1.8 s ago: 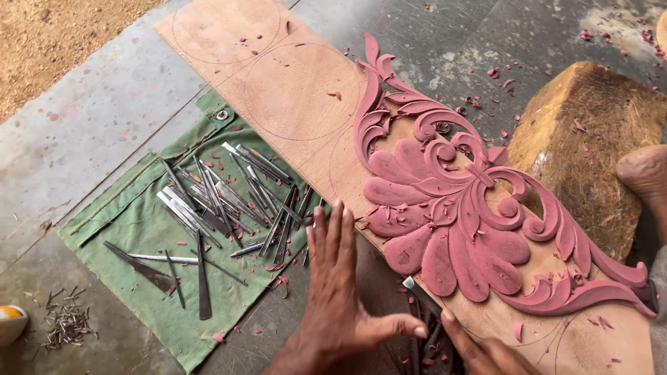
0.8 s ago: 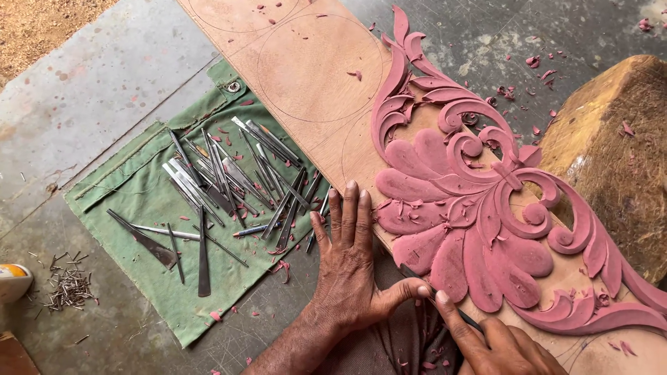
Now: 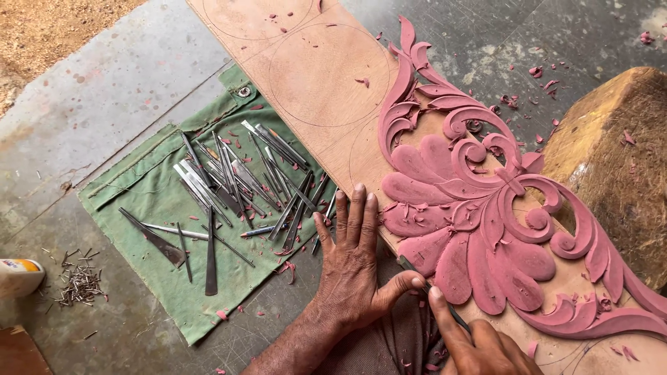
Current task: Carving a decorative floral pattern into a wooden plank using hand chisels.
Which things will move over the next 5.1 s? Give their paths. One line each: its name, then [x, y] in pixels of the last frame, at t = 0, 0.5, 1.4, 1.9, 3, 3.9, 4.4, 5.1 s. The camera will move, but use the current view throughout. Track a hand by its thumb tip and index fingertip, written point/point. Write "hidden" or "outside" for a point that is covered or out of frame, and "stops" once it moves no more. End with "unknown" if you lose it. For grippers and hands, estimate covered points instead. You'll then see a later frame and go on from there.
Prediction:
flat steel carving chisel: [436, 295] [441, 307] [435, 301] [437, 301] [429, 284] [468, 269] [447, 301] [436, 298]
left hand: [423, 287]/[368, 198] [423, 289]/[368, 199] [418, 284]/[369, 198] [419, 285]/[370, 199] [416, 270]/[367, 199] [424, 307]/[365, 196] [427, 304]/[363, 194] [424, 297]/[362, 195]
right hand: [468, 353]/[439, 297] [452, 349]/[439, 303] [444, 357]/[430, 297] [445, 360]/[436, 298] [440, 354]/[427, 284] [492, 345]/[474, 287] [486, 350]/[456, 306] [475, 345]/[445, 302]

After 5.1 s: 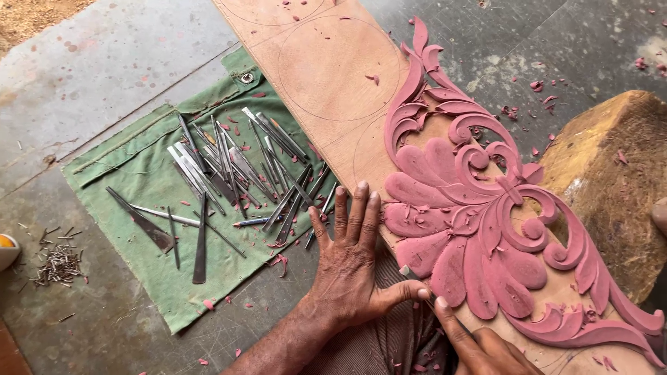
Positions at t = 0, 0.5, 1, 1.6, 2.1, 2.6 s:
left hand: [426, 299]/[372, 194] [423, 291]/[374, 194] [420, 283]/[375, 195] [396, 235]/[372, 186] [480, 339]/[414, 205] [476, 326]/[412, 209]

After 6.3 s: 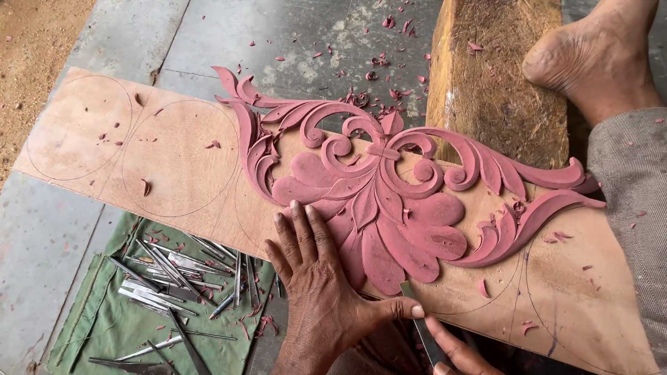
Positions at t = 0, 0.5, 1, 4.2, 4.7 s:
flat steel carving chisel: hidden hidden [418, 346] hidden [416, 326]
left hand: [419, 316]/[299, 214] [411, 316]/[299, 220] [411, 329]/[297, 224] [410, 326]/[296, 218] [403, 307]/[293, 218]

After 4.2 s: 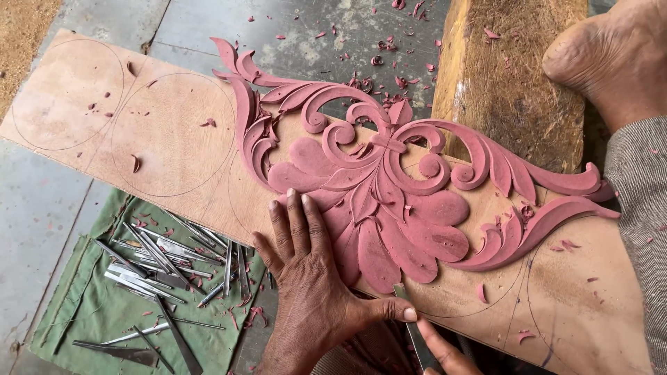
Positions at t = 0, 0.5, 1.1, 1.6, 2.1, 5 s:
flat steel carving chisel: hidden [414, 317] [422, 317] [406, 297] [429, 319] hidden
left hand: [413, 321]/[299, 203] [407, 300]/[296, 202] [410, 297]/[297, 201] [390, 267]/[297, 202] [413, 308]/[295, 202] [412, 286]/[299, 200]

